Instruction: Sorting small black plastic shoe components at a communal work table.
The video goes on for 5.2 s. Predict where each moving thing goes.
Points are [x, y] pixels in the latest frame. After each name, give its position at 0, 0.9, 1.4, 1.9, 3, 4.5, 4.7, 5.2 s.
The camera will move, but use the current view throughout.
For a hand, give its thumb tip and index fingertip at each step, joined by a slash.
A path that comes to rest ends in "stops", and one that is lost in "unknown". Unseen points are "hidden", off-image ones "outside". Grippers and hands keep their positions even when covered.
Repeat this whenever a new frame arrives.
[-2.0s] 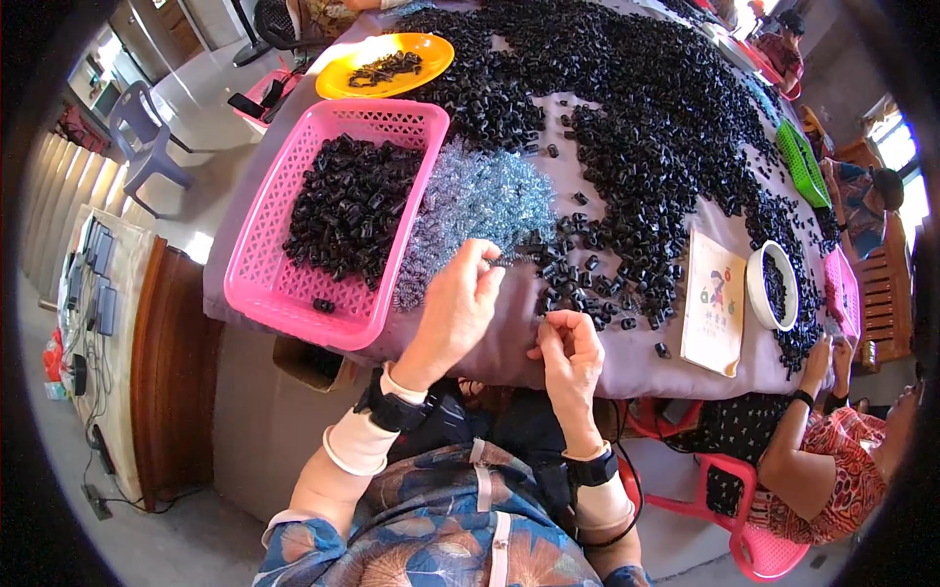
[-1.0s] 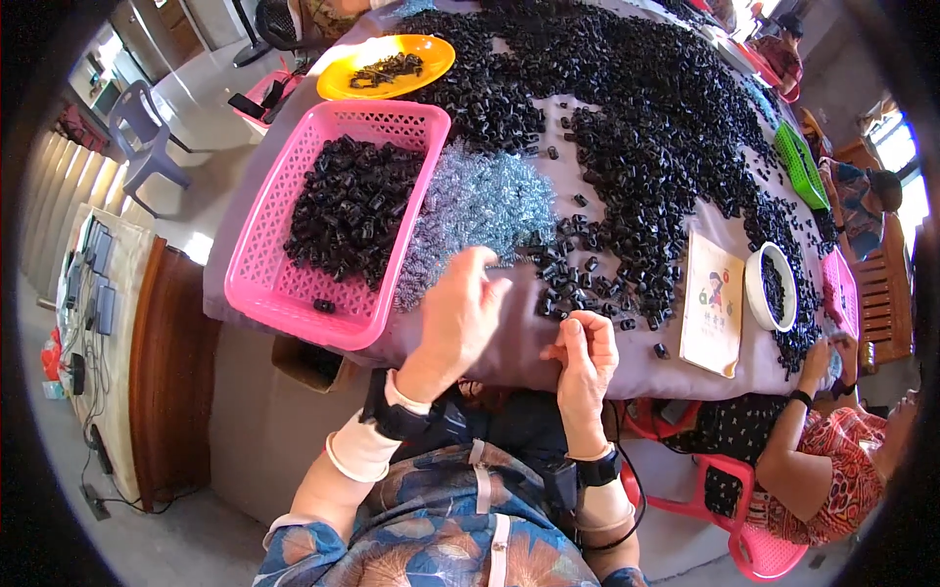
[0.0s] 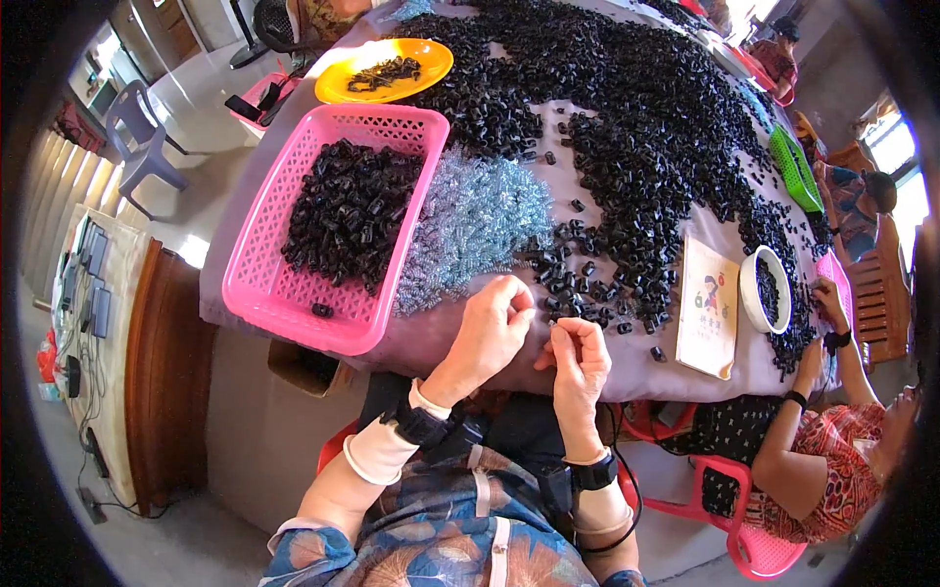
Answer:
small black plastic piece: hidden [541, 296] [539, 316] [532, 323] [534, 319] [537, 317] stops
left hand: [530, 308]/[526, 301] [541, 298]/[542, 291] [533, 310]/[543, 301] [531, 331]/[538, 315] [525, 308]/[536, 306] [530, 311]/[540, 307] stops
right hand: [555, 330]/[555, 324] [555, 328]/[556, 324] [547, 330]/[549, 326] [546, 329]/[547, 326] [561, 323]/[559, 302] [546, 327]/[545, 325] [546, 326]/[545, 325] [533, 333]/[541, 332]

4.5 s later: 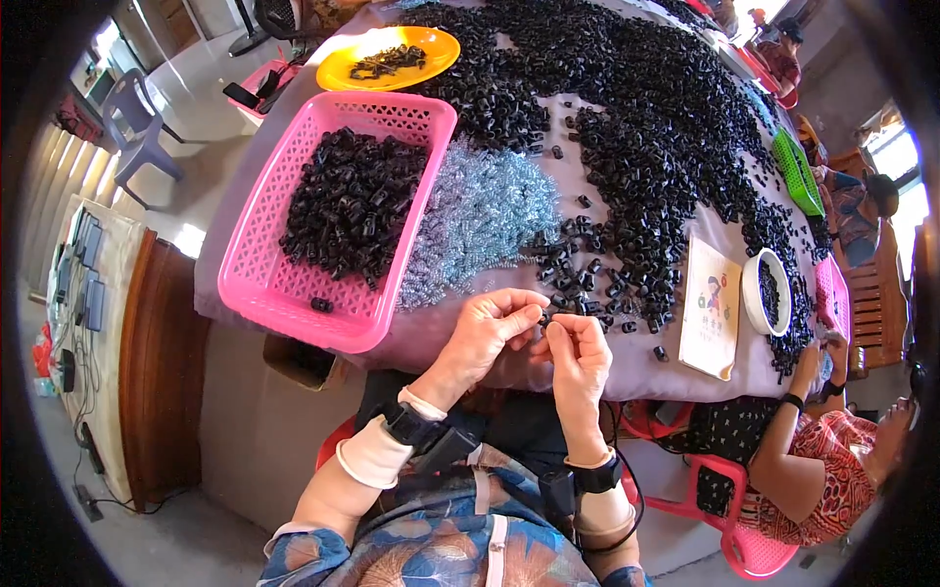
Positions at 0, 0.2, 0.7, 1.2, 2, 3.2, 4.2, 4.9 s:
left hand: [537, 308]/[546, 303] [537, 309]/[545, 302] [537, 315]/[546, 306] [532, 314]/[535, 300] [529, 322]/[532, 296] [547, 289]/[546, 282] [555, 305]/[558, 293] [544, 325]/[550, 304]
right hand: [552, 324]/[551, 322] [552, 323]/[551, 322] [539, 330]/[547, 329] [517, 331]/[526, 305] [524, 327]/[524, 313] [561, 330]/[557, 330] [563, 339]/[569, 336] [562, 336]/[569, 331]

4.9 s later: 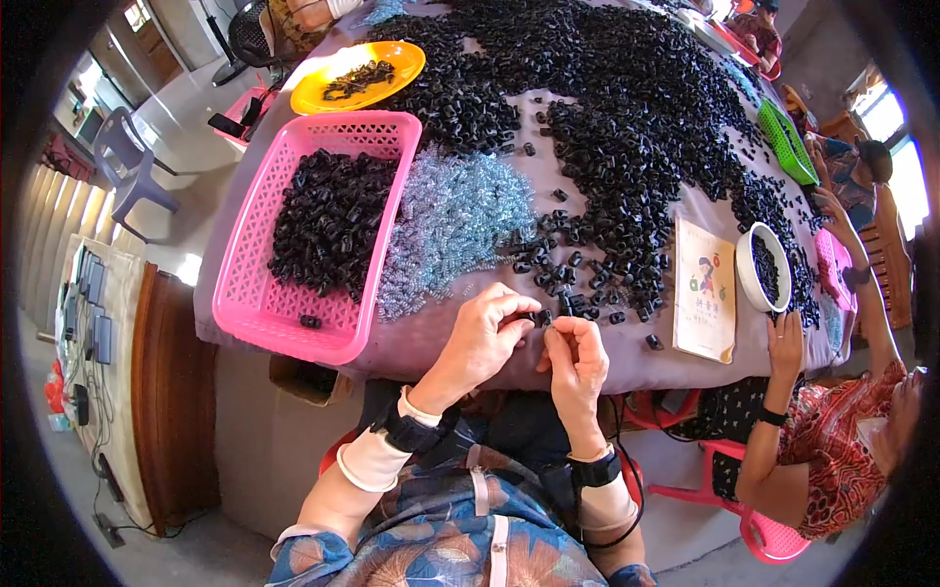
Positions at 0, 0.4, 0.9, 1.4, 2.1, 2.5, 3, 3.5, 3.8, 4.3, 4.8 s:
right hand: [548, 333]/[554, 327] [546, 335]/[552, 332] [544, 334]/[548, 330] [540, 330]/[543, 326] [530, 334]/[532, 316] [598, 323]/[599, 314] [597, 321]/[594, 310] [544, 324]/[544, 319] [538, 325]/[540, 323] [521, 334]/[530, 328] [509, 333]/[514, 307]

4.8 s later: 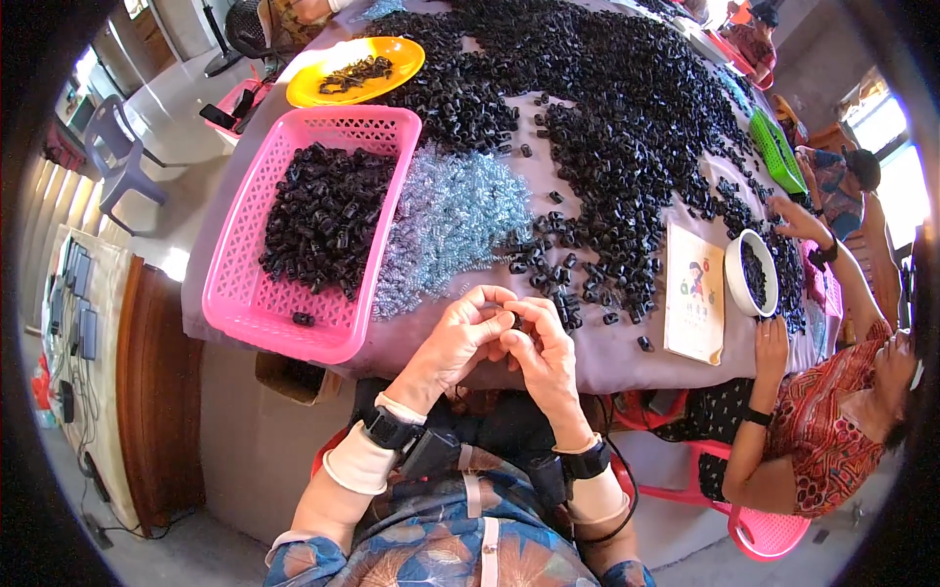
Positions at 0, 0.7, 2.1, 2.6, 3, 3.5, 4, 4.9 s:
small black plastic piece: hidden hidden hidden hidden [504, 287] [490, 295] [475, 303] [524, 299]
left hand: [509, 314]/[510, 298] [511, 320]/[511, 296] [532, 312]/[526, 304] [516, 300]/[522, 286] [508, 293]/[507, 281] [530, 339]/[534, 329] [478, 312]/[476, 294] [523, 306]/[529, 294]
right hand: [504, 333]/[508, 307] [506, 328]/[505, 311] [568, 329]/[565, 328] [595, 275]/[594, 271] [576, 243]/[577, 238] [501, 282]/[495, 273] [493, 291]/[492, 285] [540, 303]/[536, 292]

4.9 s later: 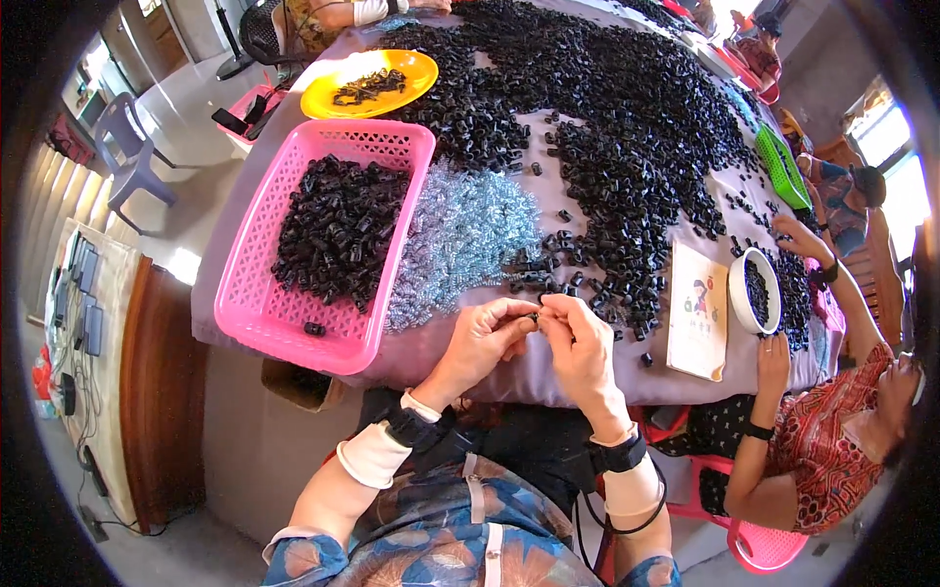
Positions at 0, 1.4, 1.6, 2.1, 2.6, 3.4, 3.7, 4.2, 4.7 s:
left hand: [532, 322]/[538, 311] [528, 313]/[536, 304] [527, 314]/[535, 304] [527, 316]/[535, 305] [521, 317]/[525, 301] [513, 314]/[517, 303] [512, 312]/[514, 305] [510, 306]/[514, 297] [509, 305]/[515, 298]
right hand: [549, 320]/[545, 309] [548, 316]/[545, 308] [541, 320]/[540, 310] [526, 333]/[533, 322] [510, 323]/[515, 302] [506, 331]/[513, 308] [505, 329]/[515, 310] [507, 322]/[524, 318] [513, 321]/[525, 326]

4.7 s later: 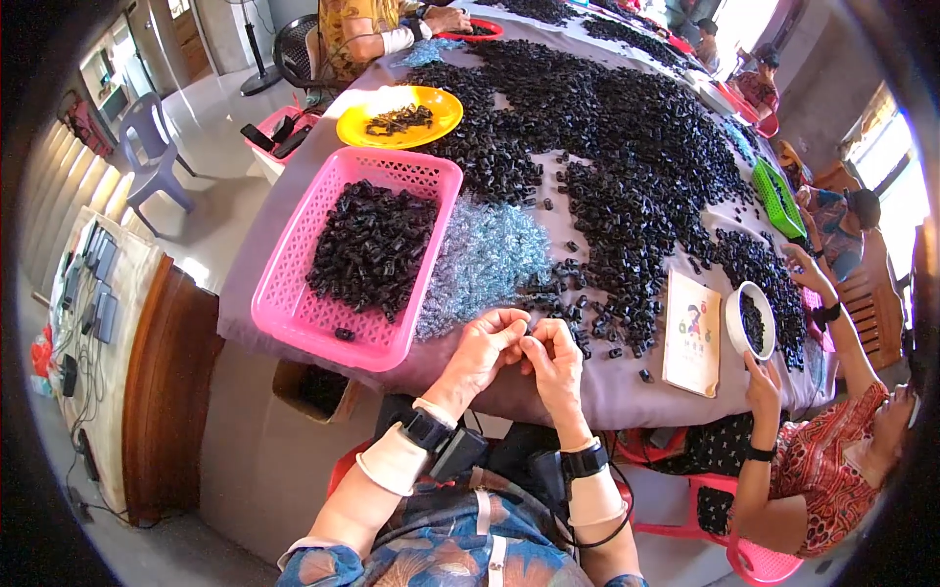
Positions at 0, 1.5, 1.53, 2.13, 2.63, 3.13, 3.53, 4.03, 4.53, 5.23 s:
left hand: [520, 323]/[526, 317] [528, 337]/[526, 323] [529, 337]/[526, 323] [531, 341]/[527, 323] [527, 336]/[526, 321] [389, 215]/[395, 222] [507, 324]/[504, 323] [504, 314]/[501, 305] [494, 310]/[494, 306] [515, 356]/[518, 348]
right hand: [524, 337]/[534, 342] [525, 350]/[523, 332] [526, 350]/[524, 332] [528, 345]/[524, 340] [526, 344]/[523, 337] [526, 344]/[524, 329] [527, 357]/[523, 351] [544, 368]/[544, 362] [544, 367]/[543, 361] [530, 357]/[530, 352]

